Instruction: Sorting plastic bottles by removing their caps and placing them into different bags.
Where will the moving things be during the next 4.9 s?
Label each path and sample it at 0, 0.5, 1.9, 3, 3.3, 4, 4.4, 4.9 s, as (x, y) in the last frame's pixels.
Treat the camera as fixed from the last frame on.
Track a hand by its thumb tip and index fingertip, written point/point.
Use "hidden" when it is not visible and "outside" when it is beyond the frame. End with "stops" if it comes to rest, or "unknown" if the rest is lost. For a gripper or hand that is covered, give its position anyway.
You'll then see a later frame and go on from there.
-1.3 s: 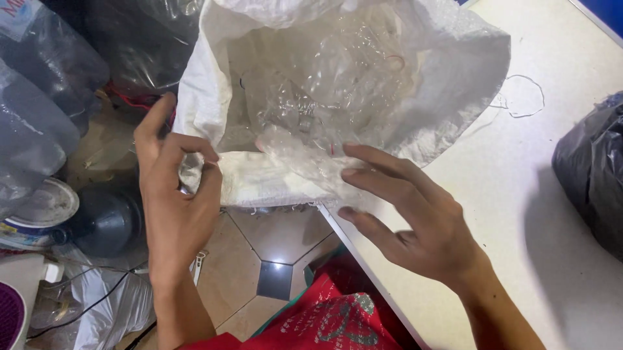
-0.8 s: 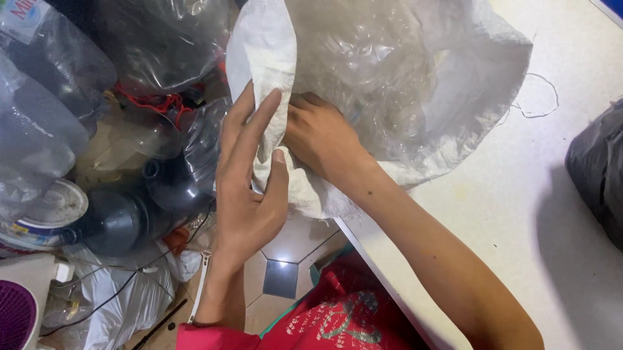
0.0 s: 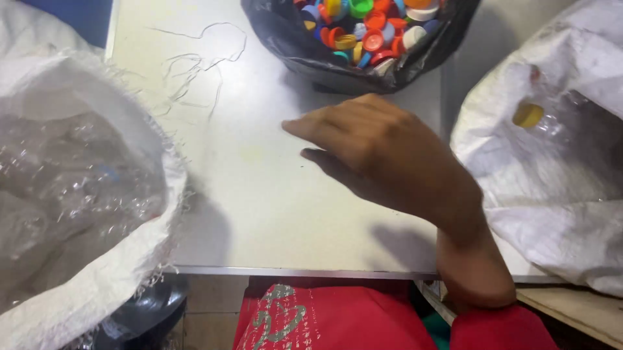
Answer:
clear plastic bottle with yellow neck ring: (560, 128) (576, 140) (385, 185) (384, 188) (364, 158) (372, 146) (370, 164) (365, 150)
yellow bottle cap: (528, 115) (547, 126) (410, 164) (494, 122) (473, 8) (384, 9) stops
right hand: (301, 169)/(284, 138) (538, 159)/(560, 123) (408, 160)/(419, 170) (478, 141)/(524, 120) (454, 48)/outside (373, 158)/(372, 137) (368, 152)/(371, 141) (368, 163)/(365, 147)

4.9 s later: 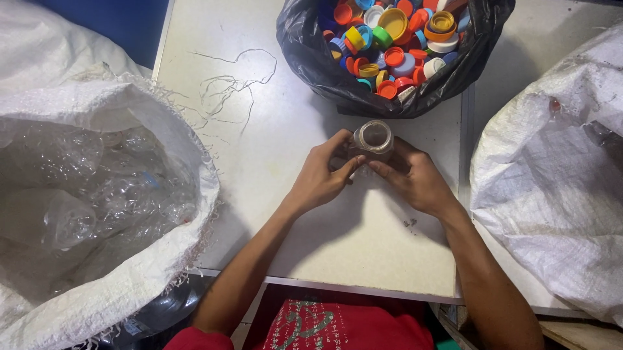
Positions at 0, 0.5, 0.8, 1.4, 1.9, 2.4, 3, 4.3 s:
clear plastic bottle with yellow neck ring: (368, 154) (368, 150) (371, 176) (371, 173) (374, 171) (363, 165) (287, 249) hidden
left hand: (364, 157)/(359, 146) (365, 157)/(361, 149) (366, 177)/(357, 163) (371, 160)/(363, 145) (368, 157)/(363, 140) (353, 141)/(358, 140) (316, 110)/(334, 124) (342, 126)/(344, 129)
right hand: (373, 167)/(371, 151) (373, 158)/(368, 144) (378, 168)/(372, 146) (378, 165)/(372, 148) (388, 163)/(376, 147) (375, 179)/(380, 150) (268, 281)/(291, 244) (557, 150)/(550, 146)

